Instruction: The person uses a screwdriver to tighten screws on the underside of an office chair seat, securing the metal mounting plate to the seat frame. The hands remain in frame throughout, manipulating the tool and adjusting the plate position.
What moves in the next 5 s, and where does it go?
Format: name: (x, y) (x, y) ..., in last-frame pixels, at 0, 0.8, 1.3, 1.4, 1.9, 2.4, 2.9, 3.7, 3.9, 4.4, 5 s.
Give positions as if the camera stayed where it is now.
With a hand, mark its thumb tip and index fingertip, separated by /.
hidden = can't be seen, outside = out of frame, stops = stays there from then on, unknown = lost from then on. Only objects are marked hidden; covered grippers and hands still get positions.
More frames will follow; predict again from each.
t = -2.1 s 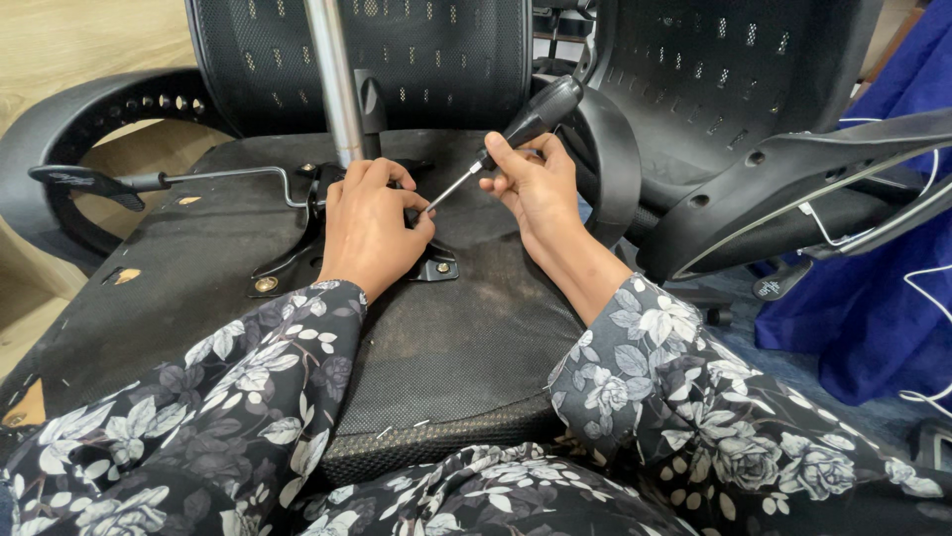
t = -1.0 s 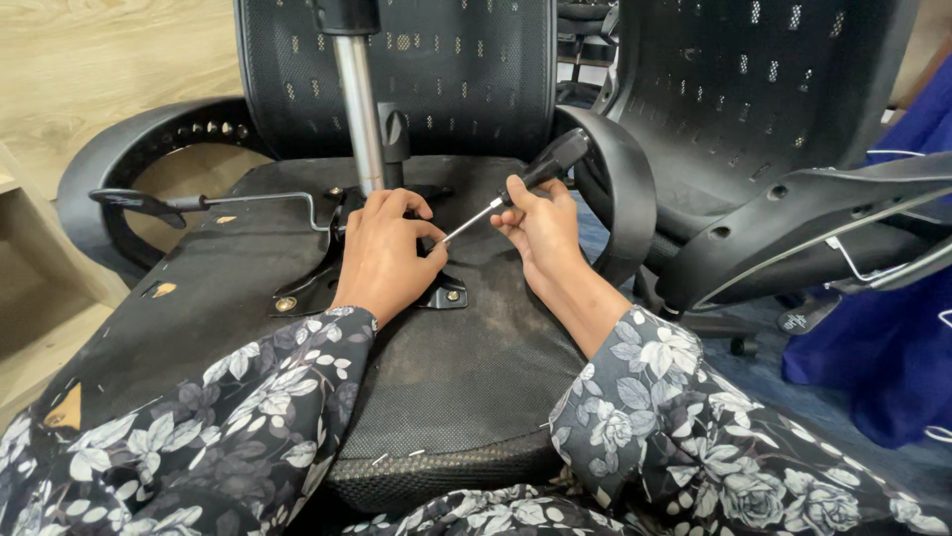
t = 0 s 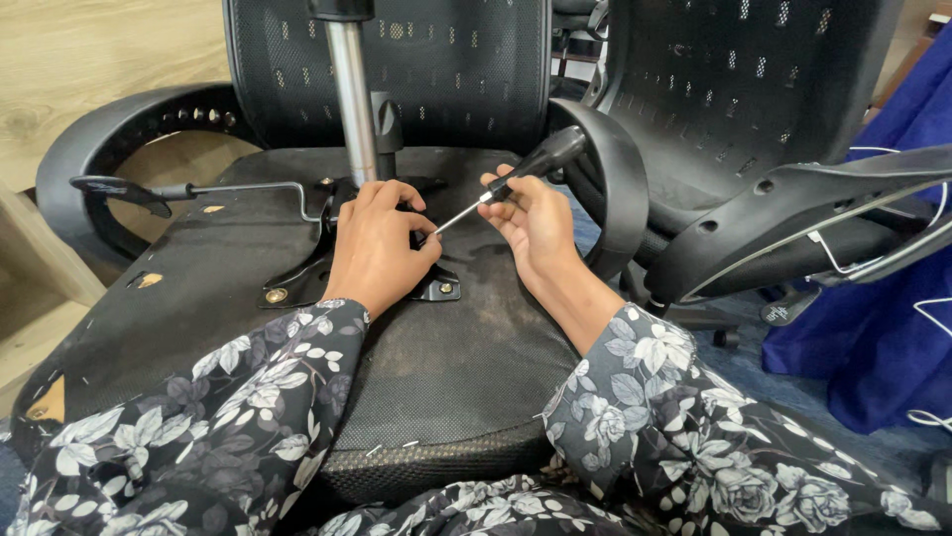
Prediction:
right hand: (515, 178)/(500, 170) (514, 182)/(503, 165) (510, 181)/(502, 170) (510, 180)/(501, 167) (500, 169)/(502, 172) (507, 178)/(493, 168) (499, 170)/(506, 194) (501, 169)/(514, 191) (510, 177)/(507, 179) stops

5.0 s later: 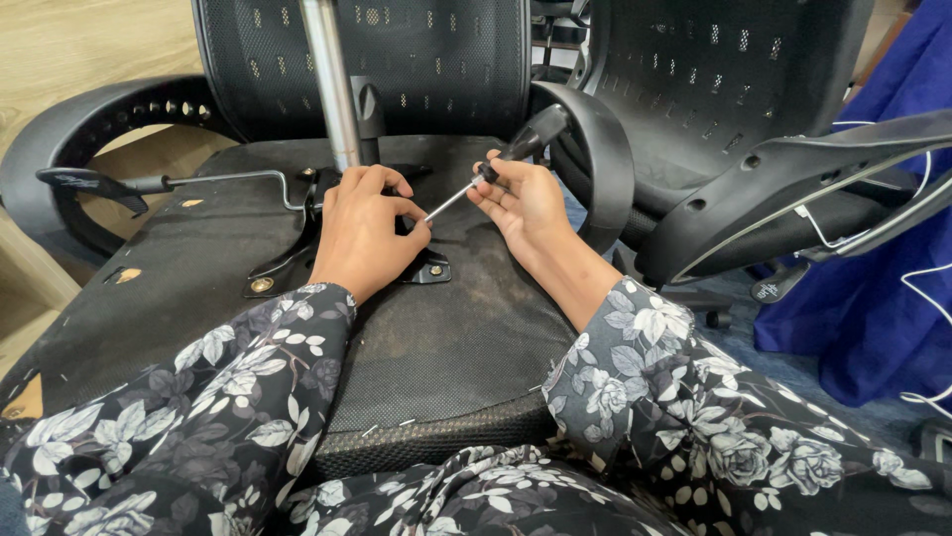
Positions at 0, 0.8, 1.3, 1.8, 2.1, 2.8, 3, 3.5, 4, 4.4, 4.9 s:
right hand: (498, 161)/(489, 158) (488, 140)/(493, 166) (477, 150)/(472, 163) (481, 155)/(467, 144) (469, 154)/(484, 162) (470, 153)/(478, 158) (488, 155)/(470, 148) (487, 146)/(480, 155) (478, 149)/(489, 167) (487, 158)/(471, 163) (485, 155)/(474, 161)

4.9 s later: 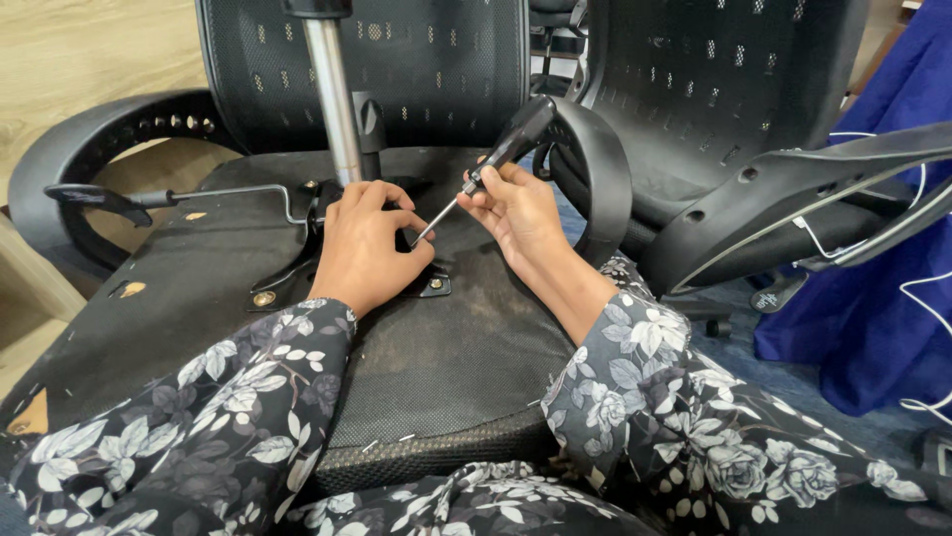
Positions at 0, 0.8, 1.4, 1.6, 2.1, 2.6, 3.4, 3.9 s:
right hand: (488, 167)/(477, 173) (482, 164)/(479, 182) (486, 171)/(469, 172) (483, 173)/(470, 172) (480, 173)/(470, 185) (472, 170)/(488, 185) (472, 162)/(479, 183) (462, 169)/(454, 171)

